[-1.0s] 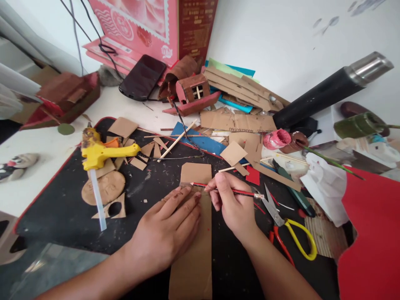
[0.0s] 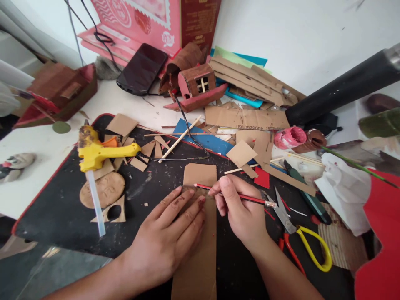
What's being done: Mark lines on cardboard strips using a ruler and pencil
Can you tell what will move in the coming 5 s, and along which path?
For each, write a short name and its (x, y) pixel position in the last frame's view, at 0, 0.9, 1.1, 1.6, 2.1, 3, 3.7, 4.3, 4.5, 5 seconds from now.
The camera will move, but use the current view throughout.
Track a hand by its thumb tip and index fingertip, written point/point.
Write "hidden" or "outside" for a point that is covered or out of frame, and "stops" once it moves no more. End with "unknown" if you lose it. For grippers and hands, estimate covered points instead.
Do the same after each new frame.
right hand: (222, 176)/(210, 196) (218, 176)/(206, 197) (219, 176)/(206, 196) (220, 176)/(209, 197) (217, 177)/(208, 197) (216, 179)/(208, 198) (214, 181)/(207, 200) (214, 180)/(207, 199) (215, 180)/(206, 199) (217, 180)/(207, 198)

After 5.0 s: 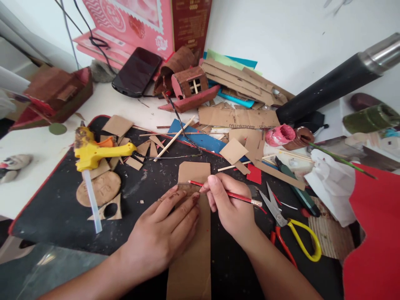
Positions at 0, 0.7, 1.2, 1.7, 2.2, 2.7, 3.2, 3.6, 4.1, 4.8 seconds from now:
red pencil: (225, 193) (243, 193) (245, 190) (232, 197) (231, 196) (237, 195) stops
right hand: (209, 176)/(200, 194) (231, 173)/(217, 194) (231, 170)/(221, 192) (214, 183)/(208, 201) (211, 183)/(206, 201) (220, 177)/(212, 196) (221, 177)/(213, 197) (224, 174)/(216, 193) stops

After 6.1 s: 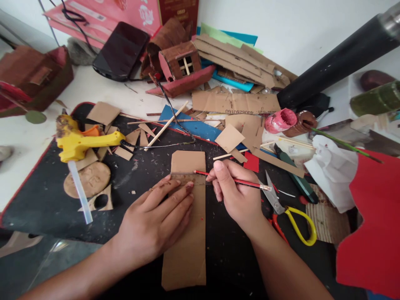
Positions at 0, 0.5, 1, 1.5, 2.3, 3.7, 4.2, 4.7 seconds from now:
red pencil: (233, 180) (246, 178) (245, 177) (244, 177) (242, 179) (243, 182) (237, 183) (236, 184)
right hand: (214, 161)/(207, 182) (228, 158)/(218, 179) (227, 157)/(218, 179) (225, 157)/(217, 179) (222, 160)/(213, 181) (223, 161)/(215, 182) (217, 165)/(210, 186) (216, 165)/(210, 186)

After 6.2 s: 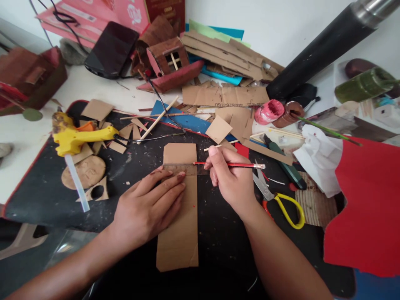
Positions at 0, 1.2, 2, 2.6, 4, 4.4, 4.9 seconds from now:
red pencil: (229, 165) (228, 165) (228, 165) (228, 164) (228, 165) (236, 165) (239, 165)
right hand: (209, 145)/(205, 168) (207, 146)/(205, 169) (208, 146)/(205, 168) (209, 145)/(205, 168) (209, 146)/(205, 169) (218, 145)/(210, 167) (224, 143)/(214, 167)

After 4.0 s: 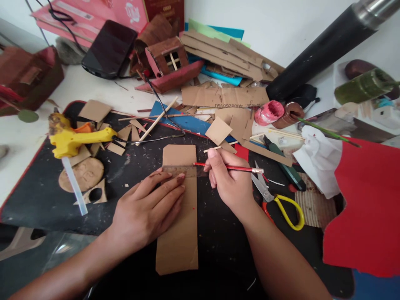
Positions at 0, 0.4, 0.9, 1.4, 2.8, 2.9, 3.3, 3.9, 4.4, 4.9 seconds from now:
red pencil: (228, 167) (236, 168) (239, 168) (237, 169) (234, 170) (233, 171) (231, 171) (232, 173) (230, 175) (228, 175)
clear plastic ruler: (193, 172) (192, 173) (193, 179) (193, 179) (190, 186) (190, 187) (190, 189) (193, 172) (195, 165) (193, 188)
left hand: (178, 194)/(185, 187) (179, 195)/(186, 190) (178, 196)/(186, 193) (180, 195)/(189, 191) (162, 194)/(179, 181) (164, 194)/(179, 184) (166, 194)/(178, 183) (178, 188)/(186, 171) (180, 183)/(185, 165) (171, 190)/(180, 180)
right hand: (209, 149)/(205, 171) (218, 148)/(210, 169) (225, 146)/(214, 170) (223, 147)/(212, 171) (218, 151)/(208, 173) (218, 150)/(209, 173) (214, 152)/(206, 174) (214, 153)/(206, 174) (213, 154)/(205, 176) (210, 156)/(204, 178)

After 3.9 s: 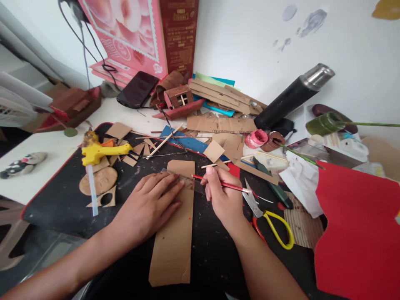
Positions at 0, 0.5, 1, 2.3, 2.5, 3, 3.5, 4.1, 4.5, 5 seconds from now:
clear plastic ruler: (191, 184) (193, 178) (190, 197) (178, 216) (177, 218) (178, 216) (192, 187) (193, 182) (194, 180) (193, 184)
wide brown cardboard strip: (176, 217) (177, 216) (177, 217) (171, 223) (171, 224) (171, 224) (173, 224) (176, 223) (176, 223) (153, 221)
left hand: (177, 198)/(185, 182) (180, 193)/(185, 178) (171, 198)/(179, 189) (180, 216)/(192, 193) (176, 215)/(188, 196) (167, 204)/(178, 194) (176, 199)/(184, 181) (178, 200)/(187, 179) (182, 211)/(198, 199) (169, 206)/(185, 198)

